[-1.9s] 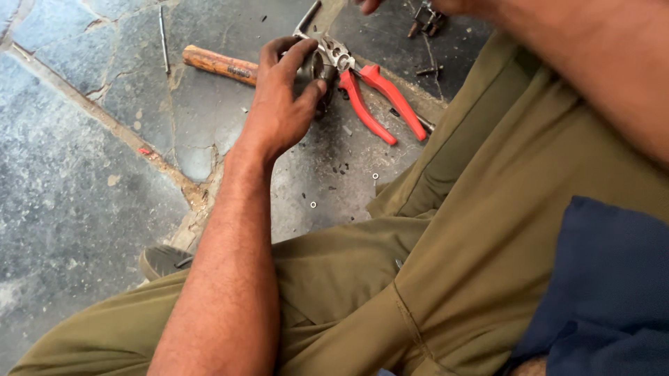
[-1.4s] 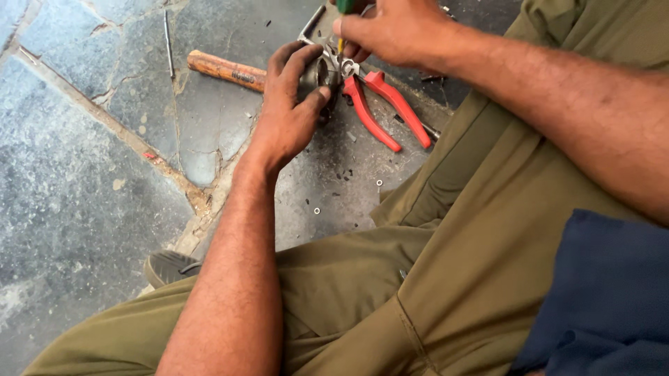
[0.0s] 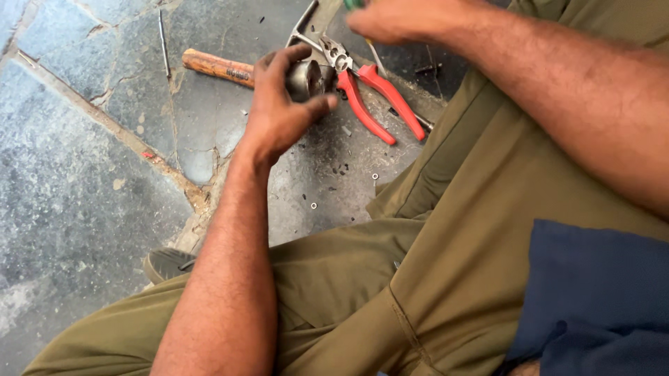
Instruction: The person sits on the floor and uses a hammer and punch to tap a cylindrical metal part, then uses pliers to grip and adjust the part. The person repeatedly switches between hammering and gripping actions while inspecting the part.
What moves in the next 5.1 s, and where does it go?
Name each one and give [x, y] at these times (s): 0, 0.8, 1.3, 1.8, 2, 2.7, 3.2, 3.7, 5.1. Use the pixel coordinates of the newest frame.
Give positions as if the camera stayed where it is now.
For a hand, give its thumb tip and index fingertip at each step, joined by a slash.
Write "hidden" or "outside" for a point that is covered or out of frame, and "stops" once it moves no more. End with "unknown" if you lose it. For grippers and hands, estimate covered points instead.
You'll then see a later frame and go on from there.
cylindrical metal part: [303, 79] [264, 47] [208, 43] [200, 90] [213, 93] [260, 107] [307, 111] [287, 103] [222, 141]
red-handled pliers: [366, 91] [356, 101] [354, 102] [309, 67] [320, 81] [318, 92] [322, 72] [320, 59] [307, 53]
green and yellow screwdriver: [363, 23] [345, 54] [338, 52] stops
left hand: [325, 98]/[304, 49] [254, 39]/[259, 27] [256, 29]/[214, 21] [250, 104]/[181, 71] [252, 106]/[204, 80] [270, 115]/[247, 87] [335, 129]/[290, 79] [241, 73]/[298, 83] [182, 136]/[216, 123]
right hand: [345, 27]/[364, 26] [362, 113]/[373, 79] [369, 120]/[353, 85] [317, 102]/[282, 42] [317, 120]/[308, 98] [300, 114]/[301, 111] [300, 116]/[296, 80] [296, 94]/[304, 74] [292, 35]/[286, 12]

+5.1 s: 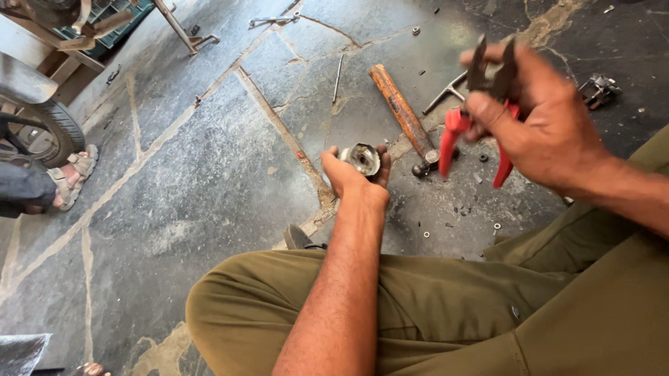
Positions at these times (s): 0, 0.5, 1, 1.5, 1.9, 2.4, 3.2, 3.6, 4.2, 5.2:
cylindrical metal part: [361, 161] [349, 154] [351, 154] [352, 154] [349, 157] [352, 157] [356, 154] [358, 153] [359, 154] [360, 148]
red-handled pliers: [485, 113] [462, 145] [452, 155] [455, 160] [451, 159] [457, 159] [467, 159] [474, 151] [462, 157] [462, 151]
left hand: [333, 149]/[360, 145] [320, 146]/[344, 141] [322, 145]/[350, 139] [323, 147]/[351, 139] [323, 147]/[352, 140] [325, 148]/[355, 141] [329, 147]/[358, 144] [330, 147]/[358, 142] [332, 145]/[363, 139] [333, 138]/[362, 134]
right hand: [476, 97]/[473, 77] [452, 129]/[462, 122] [441, 151]/[461, 150] [445, 158]/[449, 150] [441, 155]/[446, 151] [447, 149]/[448, 148] [449, 157]/[452, 142] [456, 149]/[452, 138] [439, 172]/[436, 142] [439, 168]/[452, 154]

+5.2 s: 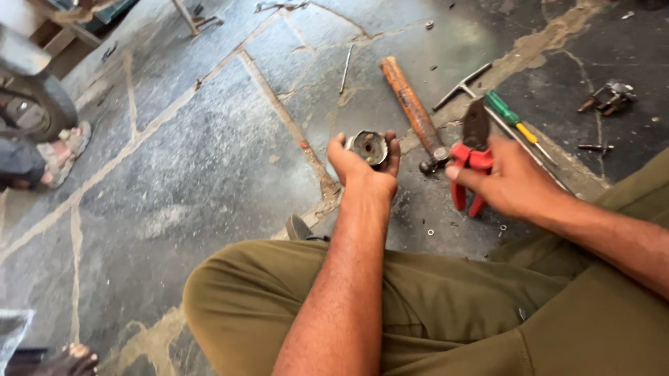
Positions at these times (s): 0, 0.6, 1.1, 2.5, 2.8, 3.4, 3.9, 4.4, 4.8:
cylindrical metal part: [368, 148] [353, 144] [381, 145] [388, 146] [390, 145] [393, 145] [398, 145] [404, 138] [408, 146]
red-handled pliers: [473, 157] [470, 164] [446, 195] [479, 218] [464, 201] [472, 206] [469, 201] [482, 198] [490, 225]
left hand: [341, 136]/[371, 135] [327, 128]/[352, 128] [363, 116]/[375, 126] [403, 125]/[404, 129] [388, 110]/[395, 118] [387, 112]/[394, 121] [394, 112]/[400, 122] [416, 109]/[414, 118] [431, 128]/[430, 129]
right hand: [449, 172]/[462, 159] [457, 187]/[450, 167] [444, 196]/[418, 193] [465, 226]/[473, 252] [456, 205]/[436, 225] [464, 193]/[429, 211] [463, 189]/[433, 210] [465, 182]/[460, 222] [466, 232]/[482, 256]

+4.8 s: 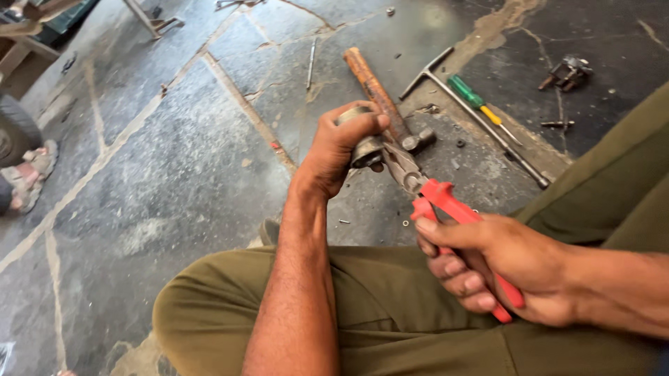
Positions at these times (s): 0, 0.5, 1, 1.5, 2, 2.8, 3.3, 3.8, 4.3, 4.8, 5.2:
cylindrical metal part: [362, 138] [343, 128] [346, 132] [364, 134] [368, 145] [358, 139] [353, 137] [361, 139] [366, 139] stops
red-handled pliers: [444, 214] [425, 178] [442, 175] [448, 184] [477, 182] [454, 200] [445, 192] [446, 198] [452, 198] [452, 205] [455, 211]
left hand: [381, 118]/[383, 119] [331, 96]/[344, 102] [328, 100]/[346, 106] [350, 98]/[359, 108] [372, 104]/[379, 115] [364, 101]/[374, 108] [348, 100]/[361, 113] [355, 101]/[367, 114] [361, 100]/[369, 111] [374, 94]/[380, 106] [376, 106]/[384, 91]
right hand: [420, 223]/[439, 247] [414, 178]/[402, 205] [438, 170]/[413, 184] [439, 166]/[415, 194] [462, 162]/[434, 194] [435, 197]/[415, 208] [433, 178]/[408, 191] [436, 181]/[411, 199] [437, 181]/[413, 198] [426, 195]/[429, 230] [429, 222]/[444, 234]

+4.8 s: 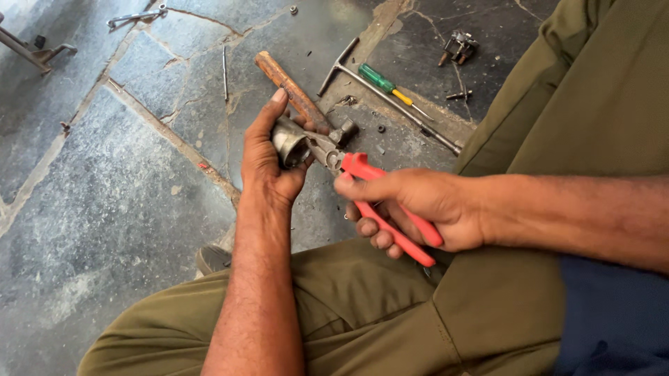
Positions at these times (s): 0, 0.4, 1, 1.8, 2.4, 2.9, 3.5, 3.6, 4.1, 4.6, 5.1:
cylindrical metal part: [289, 142] [283, 144] [279, 121] [268, 142] [267, 154] [269, 148] [272, 139] [272, 138] [266, 138] [280, 139] [288, 142]
red-handled pliers: [369, 188] [373, 194] [388, 238] [370, 131] [382, 127] [384, 125] [383, 128] [381, 127] [384, 127] [382, 122] [363, 146]
left hand: [279, 94]/[290, 105] [282, 106]/[290, 90] [271, 77]/[269, 81] [245, 115]/[256, 123] [244, 126]/[260, 133] [247, 122]/[264, 131] [241, 111]/[264, 120] [242, 111]/[264, 121] [236, 116]/[263, 118] [254, 113]/[276, 122] [267, 113]/[278, 121]
right hand: [342, 184]/[354, 216] [350, 209]/[368, 217] [376, 267]/[406, 275] [358, 147]/[375, 153] [360, 131]/[379, 143] [363, 133]/[380, 146] [361, 135]/[380, 149] [361, 135]/[381, 149] [361, 132]/[380, 147] [360, 130]/[376, 143] [346, 156]/[346, 164]

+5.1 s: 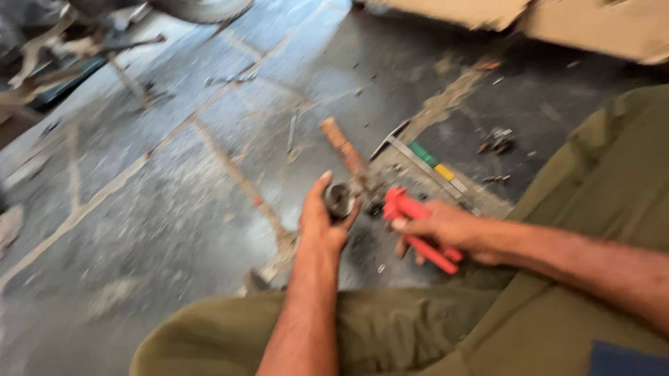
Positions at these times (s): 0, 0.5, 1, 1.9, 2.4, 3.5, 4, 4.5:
cylindrical metal part: [339, 201] [338, 204] [335, 209] [348, 199] [335, 188] [325, 199] [323, 202] [324, 205]
red-handled pliers: [410, 217] [404, 212] [403, 213] [406, 233] [407, 231] [429, 168] outside [410, 213]
left hand: [328, 174]/[333, 182] [323, 180]/[327, 191] [319, 183]/[326, 194] [338, 173]/[339, 180] [354, 169]/[332, 169] [312, 169]/[323, 181] [306, 176]/[322, 185] [307, 180]/[324, 187]
right hand: [395, 222]/[391, 229] [394, 229]/[388, 222] [396, 223]/[395, 219] [390, 227]/[386, 238] [389, 240]/[399, 249] [399, 168]/[401, 179] outside [398, 218]/[394, 221]

